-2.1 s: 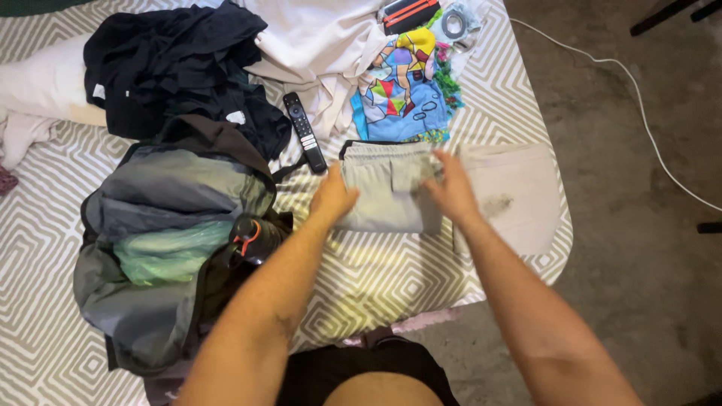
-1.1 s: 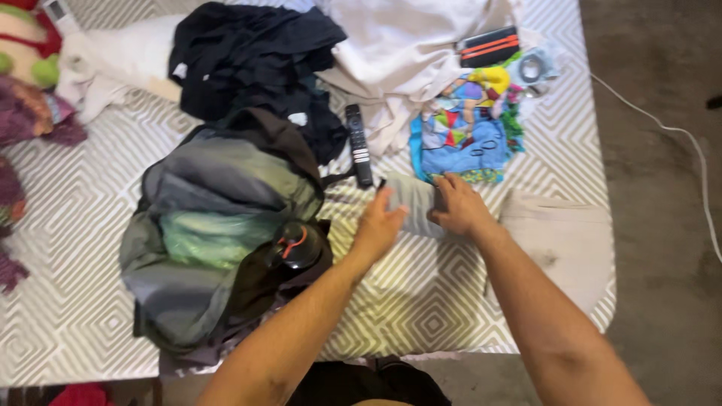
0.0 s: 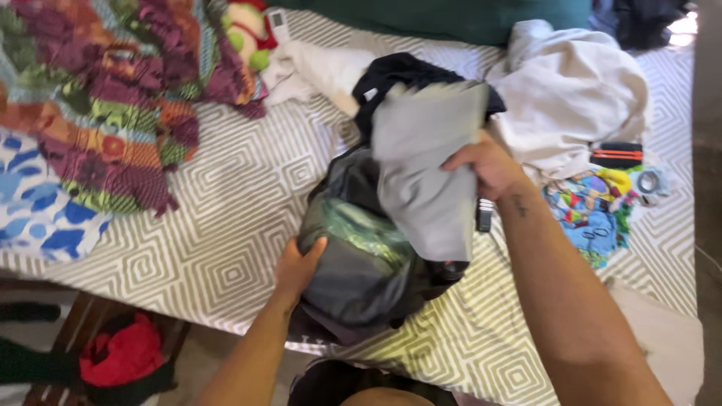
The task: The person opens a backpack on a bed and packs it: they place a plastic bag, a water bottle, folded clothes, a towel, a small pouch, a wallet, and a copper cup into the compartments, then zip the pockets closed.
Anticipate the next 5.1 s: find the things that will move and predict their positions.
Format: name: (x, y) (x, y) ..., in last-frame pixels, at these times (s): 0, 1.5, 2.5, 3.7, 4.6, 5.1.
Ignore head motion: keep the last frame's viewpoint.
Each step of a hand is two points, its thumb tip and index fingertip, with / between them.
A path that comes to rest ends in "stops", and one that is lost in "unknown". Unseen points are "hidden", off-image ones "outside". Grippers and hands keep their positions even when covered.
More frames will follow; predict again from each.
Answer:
folded grey shorts: (429, 167) (350, 224) (351, 229) (327, 240) stops
colorful cartoon print towel: (587, 214) (587, 214) (587, 214) (572, 208) (590, 278) (561, 297)
black backpack with grey lining: (367, 254) (365, 236) (362, 245) (353, 236) stops
left hand: (325, 240)/(304, 238) (286, 228)/(285, 218) (361, 263)/(370, 224) (539, 225)/(530, 214) (568, 264)/(574, 262) (559, 249)/(571, 266)
right hand: (449, 166)/(434, 139) (330, 276)/(320, 222) (424, 192)/(427, 188) (523, 227)/(555, 210) (582, 308)/(578, 290) (674, 282)/(596, 242)

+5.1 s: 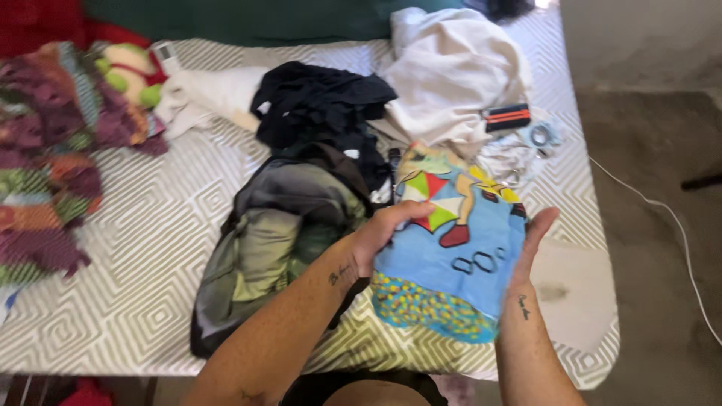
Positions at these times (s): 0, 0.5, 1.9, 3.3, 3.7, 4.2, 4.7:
colorful cartoon print towel: (449, 248) (290, 207) (279, 256) (299, 242) (307, 238) (306, 233) (312, 225)
black backpack with grey lining: (282, 248) (282, 248) (282, 248) (268, 242) (275, 247) (275, 237) (281, 240)
left hand: (433, 203)/(454, 216) (271, 200)/(278, 175) (274, 275)/(278, 258) (317, 270)/(312, 228) (310, 262)/(312, 225) (315, 273)/(314, 245) (319, 263)/(318, 236)
right hand: (543, 210)/(481, 189) (351, 188)/(338, 173) (296, 245)/(299, 206) (331, 245)/(330, 214) (312, 304)/(304, 297) (320, 302)/(313, 288) (427, 187)/(423, 184)

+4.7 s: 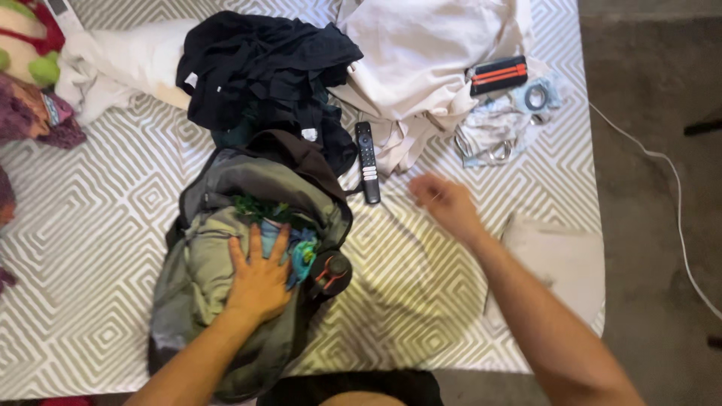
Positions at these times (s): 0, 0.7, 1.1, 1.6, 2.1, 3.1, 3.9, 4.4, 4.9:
colorful cartoon print towel: (284, 246) (277, 261) (286, 245) (226, 325) stops
black backpack with grey lining: (250, 265) (244, 262) (249, 263) (231, 298) (231, 298) (231, 298) (231, 298) (231, 298) (258, 271)
black power bank with orange cables: (499, 74) (501, 80) (496, 86) (397, 200) (291, 295) (274, 327) (278, 320) (286, 321) (346, 256)
left hand: (297, 284)/(295, 251) (285, 294)/(287, 260) (296, 280)/(295, 247) (363, 254)/(340, 179) (275, 278)/(274, 208) (253, 262)/(288, 207) (256, 251)/(290, 199) (280, 273)/(287, 214) (214, 292)/(196, 259)
right hand: (418, 191)/(413, 186) (479, 99)/(480, 75) (483, 109)/(507, 71) (443, 199)/(428, 154) (344, 310)/(365, 223) (285, 364)/(339, 231) (282, 351)/(342, 232) (283, 324)/(306, 240) (350, 240)/(357, 220)

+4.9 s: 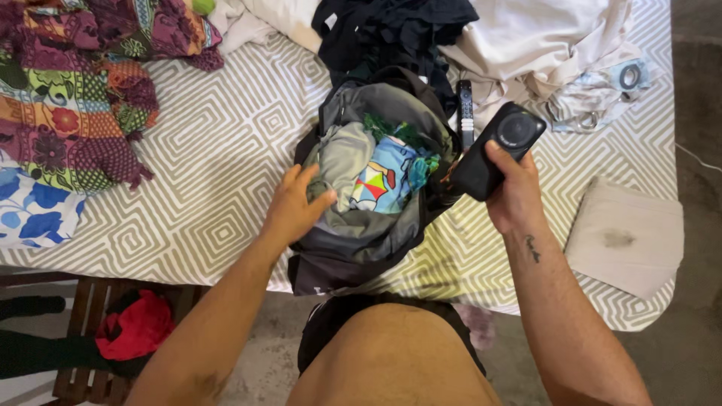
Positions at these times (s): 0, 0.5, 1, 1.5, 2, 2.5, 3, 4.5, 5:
black backpack with grey lining: (370, 186) (373, 167) (382, 164) (372, 159) (382, 159) (378, 168) (380, 182) (374, 168) (378, 163)
black power bank with orange cables: (498, 150) (520, 160) (480, 202) (434, 174) (468, 126) (496, 156) (388, 222) (440, 105) (451, 94)
left hand: (329, 198)/(312, 169) (317, 167)/(305, 142) (334, 120)/(337, 113) (331, 144)/(307, 121) (337, 176)/(323, 157) (282, 167)/(284, 164) (312, 240)/(325, 232) (306, 216)/(294, 196) (382, 211)/(374, 194)
right hand: (491, 145)/(495, 132) (515, 157)/(519, 145) (474, 210)/(467, 181) (420, 181)/(427, 154) (456, 125)/(463, 103) (481, 155)/(496, 137) (379, 229)/(377, 197) (423, 105)/(434, 76) (433, 99)/(446, 70)

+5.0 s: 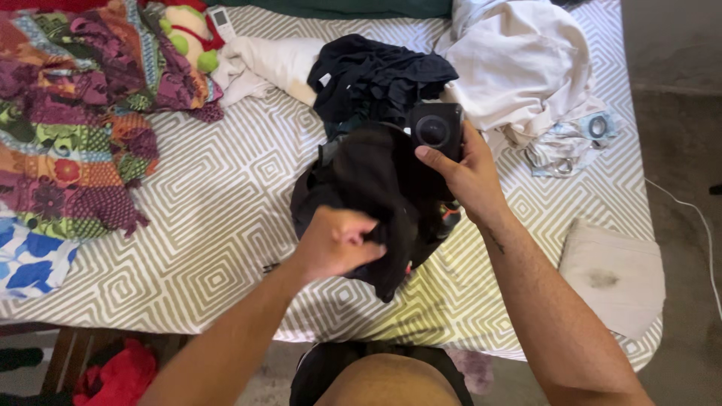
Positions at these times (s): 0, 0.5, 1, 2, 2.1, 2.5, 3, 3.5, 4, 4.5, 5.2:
black backpack with grey lining: (372, 209) (377, 193) (365, 201) (363, 198) (363, 198) (361, 200) (359, 197) (371, 202) (371, 187) (358, 188) (357, 188)
black power bank with orange cables: (435, 147) (463, 170) (416, 173) (400, 160) (399, 161) (398, 162) (402, 155) (448, 122) (445, 148) (373, 177) (450, 182)
left hand: (378, 254)/(370, 238) (381, 129)/(364, 111) (359, 218)/(346, 226) (360, 242)/(350, 208) (362, 249)/(347, 215) (359, 247)/(346, 217) (365, 243)/(348, 230) (398, 185)/(383, 160) (346, 157)/(330, 136) (342, 172)/(339, 167) (325, 202)/(328, 202)
right hand: (420, 152)/(430, 126) (449, 170)/(460, 149) (403, 173)/(411, 161) (386, 161)/(397, 145) (387, 163)/(397, 147) (385, 164)/(395, 145) (388, 158)/(398, 145) (434, 123)/(447, 108) (435, 149)/(445, 128) (365, 168)/(364, 163) (440, 173)/(440, 163)

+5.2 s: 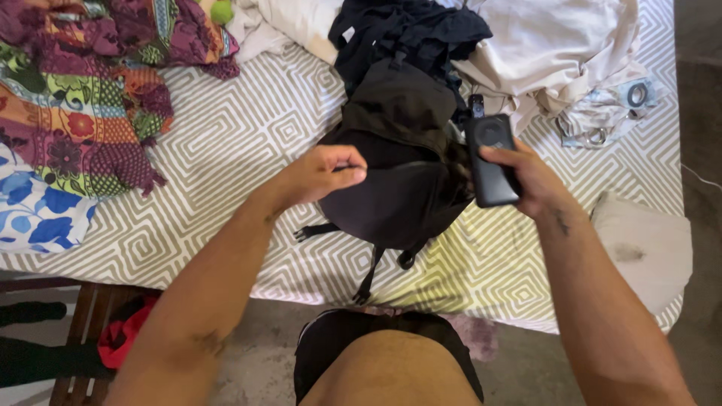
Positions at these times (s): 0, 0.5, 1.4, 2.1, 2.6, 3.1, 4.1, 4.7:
black backpack with grey lining: (395, 164) (370, 167) (385, 169) (386, 183) (380, 179) stops
black power bank with orange cables: (493, 160) (476, 218) (404, 210) (420, 220) (420, 219) (417, 219) (408, 220) (398, 216)
shiny copper cup: hidden (334, 213) hidden (368, 229) (357, 187) (360, 183) (363, 189) (364, 203)
left hand: (362, 177)/(363, 177) (325, 266)/(330, 267) (354, 238)/(358, 234) (353, 234)/(351, 233) (351, 172)/(372, 177) (343, 153)/(380, 157) (370, 170)/(367, 151) (367, 183)/(359, 160)
right hand: (484, 151)/(483, 139) (463, 213)/(460, 201) (397, 226)/(405, 204) (416, 233)/(427, 211) (412, 236)/(422, 212) (410, 237)/(421, 214) (407, 238)/(400, 204) (399, 230)/(397, 202)

